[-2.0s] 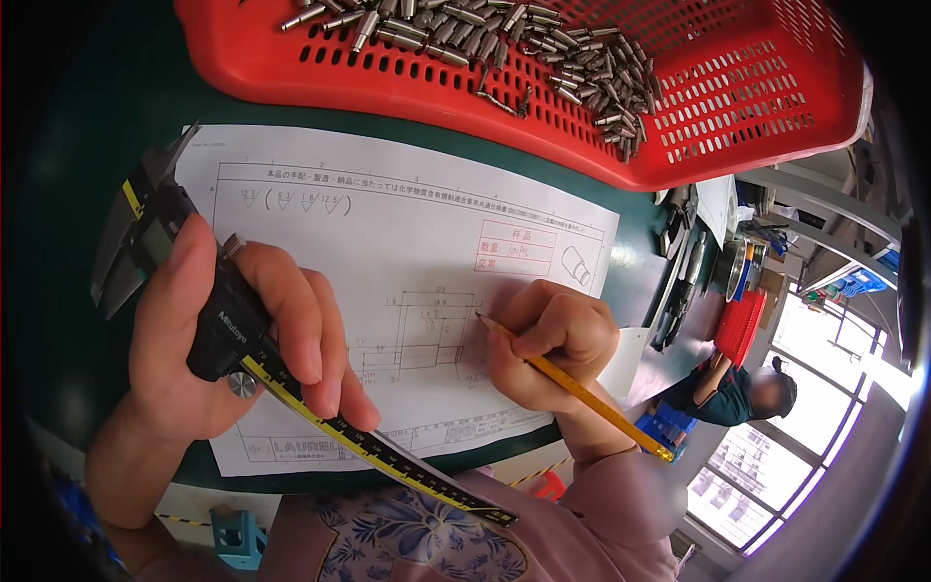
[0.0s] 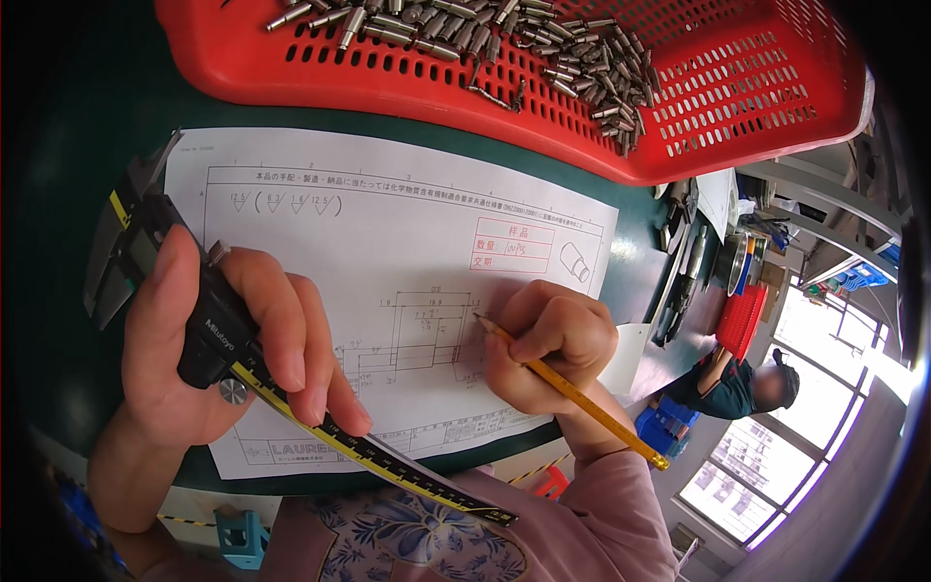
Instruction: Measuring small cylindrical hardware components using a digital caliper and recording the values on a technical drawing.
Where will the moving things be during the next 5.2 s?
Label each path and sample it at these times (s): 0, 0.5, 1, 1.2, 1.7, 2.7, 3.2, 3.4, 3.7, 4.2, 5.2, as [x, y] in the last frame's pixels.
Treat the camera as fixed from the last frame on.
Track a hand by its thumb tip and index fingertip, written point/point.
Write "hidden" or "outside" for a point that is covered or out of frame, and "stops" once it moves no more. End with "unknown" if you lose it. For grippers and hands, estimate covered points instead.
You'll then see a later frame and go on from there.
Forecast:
digital caliper: hidden [218, 336] [238, 339] [231, 328] [235, 334] [577, 264] [712, 298] [695, 301] [698, 300] [642, 319] [607, 311]
yellow pencil: [572, 391] [570, 396] [580, 383] [580, 374] [580, 371] [558, 291] stops
small steel pin: hidden hidden hidden hidden hidden hidden hidden hidden [506, 195] [498, 362] [494, 374]
right hand: [488, 339]/[526, 354] [494, 336]/[533, 354] [503, 326]/[541, 348] [497, 315]/[537, 338] [494, 312]/[536, 337] [562, 406]/[568, 317] [670, 315]/[695, 318] [651, 317]/[693, 324] [663, 304]/[694, 308] [615, 328]/[673, 292] [588, 331]/[637, 314]

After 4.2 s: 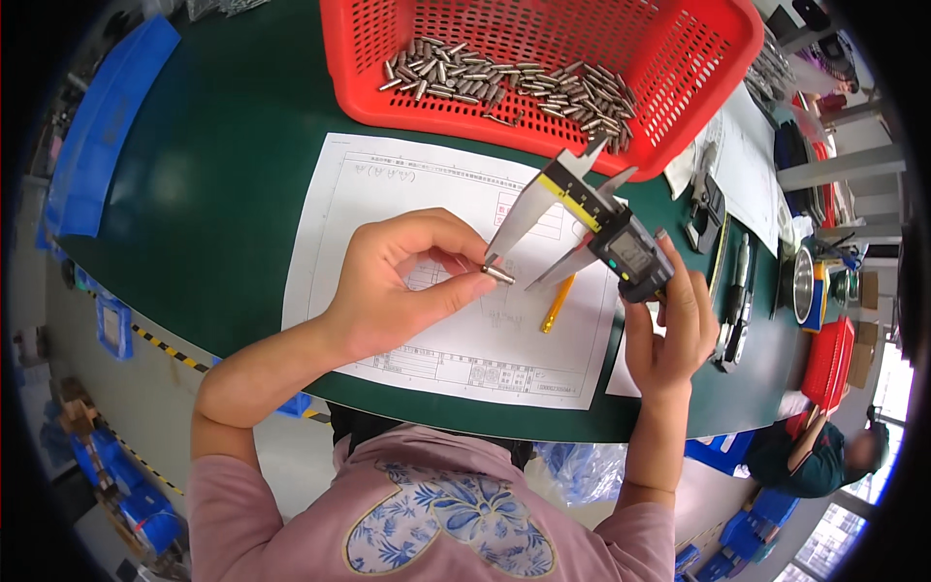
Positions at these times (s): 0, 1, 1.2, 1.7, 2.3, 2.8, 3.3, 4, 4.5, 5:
digital caliper: [644, 272] [618, 277] [606, 272] [687, 237] [682, 243] [623, 269] [617, 269] [692, 245] [676, 236] [652, 243]
small steel pin: [498, 274] [494, 283] [483, 279] [462, 160] [466, 148] [439, 246] [437, 253] [438, 142] [442, 153] [447, 164]
small steel pin: hidden hidden hidden hidden hidden [500, 254] [500, 263] [448, 141] [454, 151] [460, 163]
left hand: [480, 288]/[487, 260] [477, 294]/[481, 270] [476, 302]/[478, 251] [449, 145]/[458, 140] [514, 160]/[520, 148] [489, 263]/[493, 236] [489, 269]/[493, 244] [454, 111]/[459, 112] [467, 97]/[460, 93] [489, 187]/[489, 167]
right hand: [625, 290]/[662, 237] [605, 300]/[647, 277] [599, 298]/[639, 277] [663, 267]/[699, 247] [662, 269]/[698, 246] [607, 294]/[645, 259] [602, 298]/[643, 279] [667, 271]/[703, 256] [662, 263]/[698, 251] [642, 271]/[677, 250]

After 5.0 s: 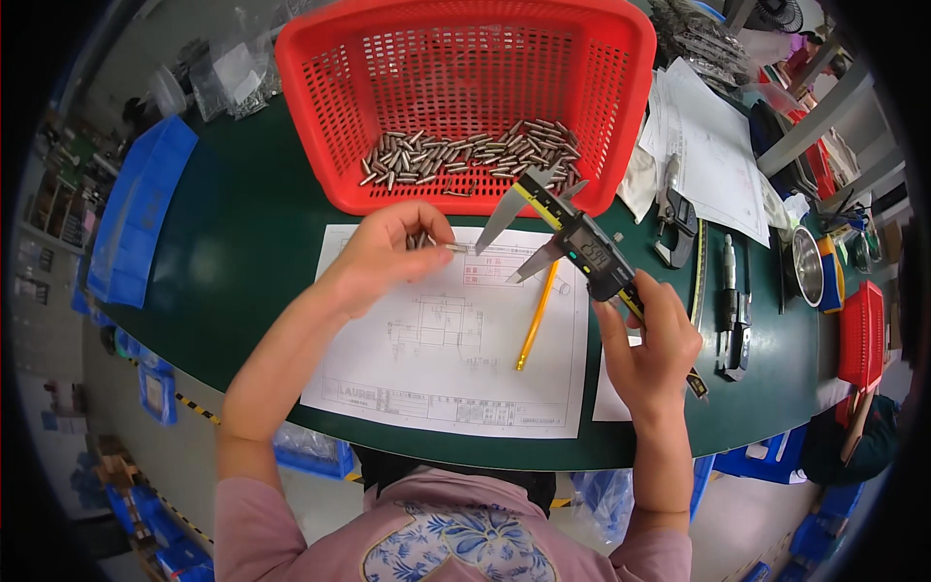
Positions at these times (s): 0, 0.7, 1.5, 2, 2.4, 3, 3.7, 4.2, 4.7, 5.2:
digital caliper: [607, 272] [563, 305] [556, 302] [554, 305] [555, 299] [575, 298] [573, 299] [570, 299] [633, 261] [532, 272]
small steel pin: [412, 242] [405, 296] [413, 309] [414, 307] [417, 309] [411, 312] [409, 311] [415, 314] hidden hidden
small steel pin: [422, 239] [414, 292] [424, 306] [425, 305] [428, 306] [421, 309] [420, 308] [426, 310] hidden hidden
small steel pin: [457, 247] [461, 313] [462, 307] [460, 309] [461, 303] [461, 310] [463, 311] [461, 313] [435, 174] hidden
left hand: [449, 254]/[447, 238] [452, 319]/[452, 281] [454, 310]/[455, 300] [451, 313]/[454, 299] [450, 312]/[454, 297] [453, 317]/[455, 301] [453, 319]/[452, 304] [451, 322]/[455, 301] [421, 171]/[432, 165] [416, 179]/[488, 220]
right hand: [603, 301]/[631, 273] [569, 330]/[586, 293] [563, 333]/[589, 310] [563, 333]/[596, 322] [562, 329]/[594, 314] [574, 326]/[602, 301] [572, 327]/[604, 308] [568, 329]/[604, 315] [619, 296]/[649, 276] [551, 300]/[569, 251]

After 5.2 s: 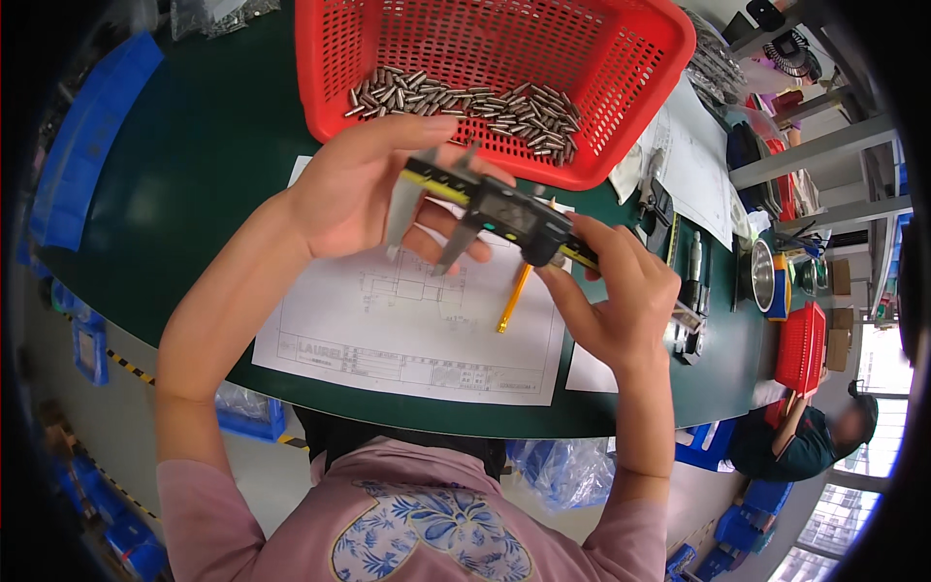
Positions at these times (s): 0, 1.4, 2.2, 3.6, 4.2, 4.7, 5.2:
digital caliper: [541, 233] [408, 158] [425, 175] [421, 178] [418, 178] [419, 180] [413, 177]
yellow pencil: [522, 274] [567, 278] [532, 306] [533, 309] [534, 312] [535, 315] [542, 309]
left hand: [446, 113]/[501, 173] [346, 128]/[396, 165] [344, 134]/[407, 168] [346, 144]/[407, 163] [345, 147]/[403, 163] [345, 150]/[402, 167] [343, 142]/[394, 164]
right hand: [547, 264]/[578, 219] [494, 256]/[520, 252] [463, 270]/[487, 279] [465, 272]/[486, 281] [461, 278]/[480, 287] [465, 277]/[484, 286] [467, 272]/[491, 278]

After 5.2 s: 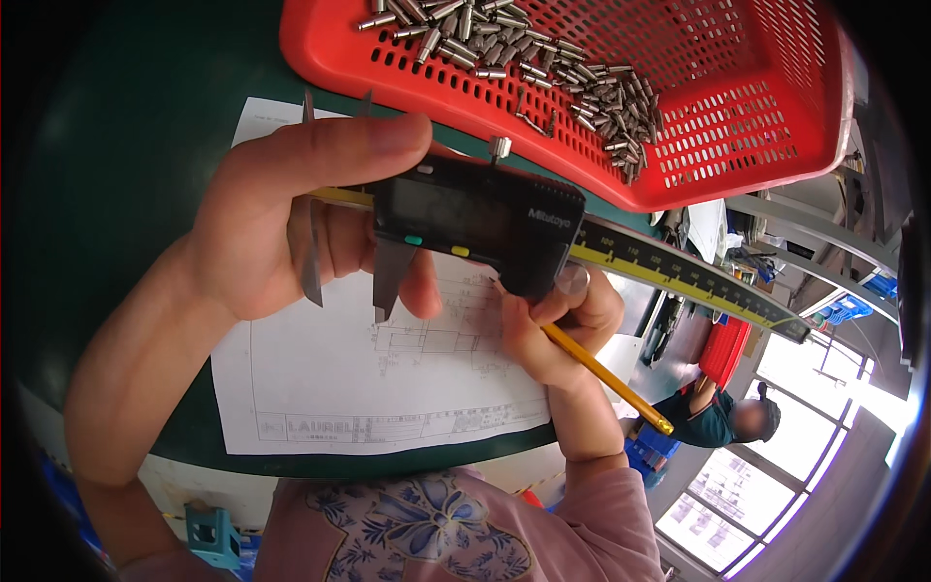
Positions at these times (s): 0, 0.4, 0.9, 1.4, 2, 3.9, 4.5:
digital caliper: [535, 231] [512, 192] [449, 92] [653, 259] [644, 270] [540, 323] [544, 336]
yellow pencil: [585, 358] [598, 300] [623, 285] stops
small steel pin: hidden hidden hidden hidden hidden [455, 273] [455, 299]
left hand: [390, 105]/[472, 163] [391, 97]/[451, 162] [337, 29]/[390, 86] [675, 63]/[655, 188] outside [433, 274]/[432, 238] [446, 315]/[437, 272]
right hand: [503, 299]/[541, 320] [622, 317]/[625, 285] [496, 567]/outside [637, 284]/[697, 250] [629, 294]/[660, 292] [543, 342]/[584, 312] [547, 348]/[586, 315]

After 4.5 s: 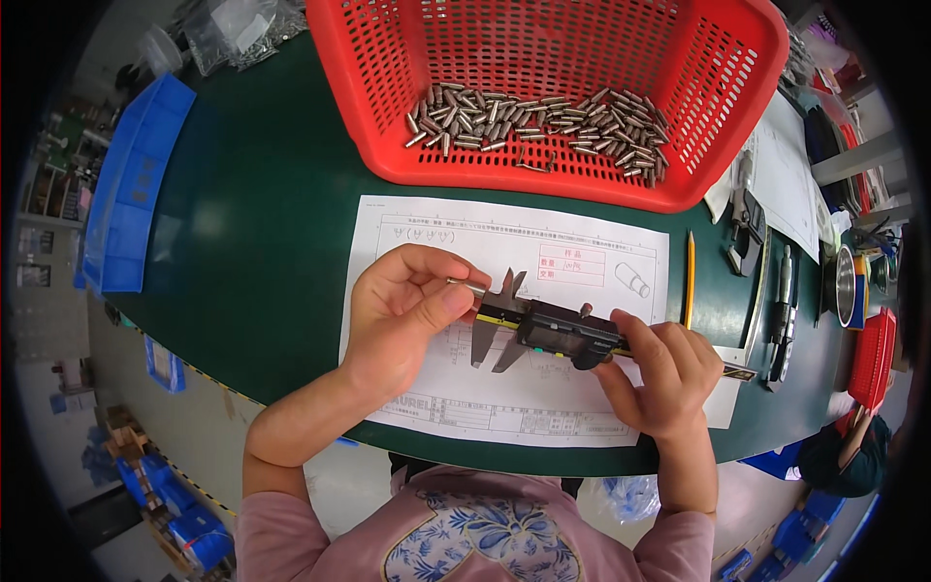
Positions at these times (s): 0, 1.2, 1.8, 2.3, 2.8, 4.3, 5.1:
digital caliper: [589, 339] [581, 357] [588, 338] [598, 317] [584, 330] [580, 348] [574, 333]
small steel pin: [465, 287] [463, 314] hidden hidden hidden hidden hidden
small steel pin: hidden hidden hidden [488, 209] [470, 271] [475, 299] [466, 280]
left hand: [457, 295]/[452, 270] [464, 333]/[454, 310] [458, 115]/[463, 103] [475, 194]/[472, 189] [454, 273]/[452, 257] [472, 315]/[458, 289] [463, 283]/[451, 262]
right hand: [600, 354]/[623, 313] [594, 362]/[627, 337] [609, 360]/[634, 323] [604, 344]/[642, 323] [598, 350]/[614, 311] [596, 361]/[624, 329] [594, 353]/[621, 318]

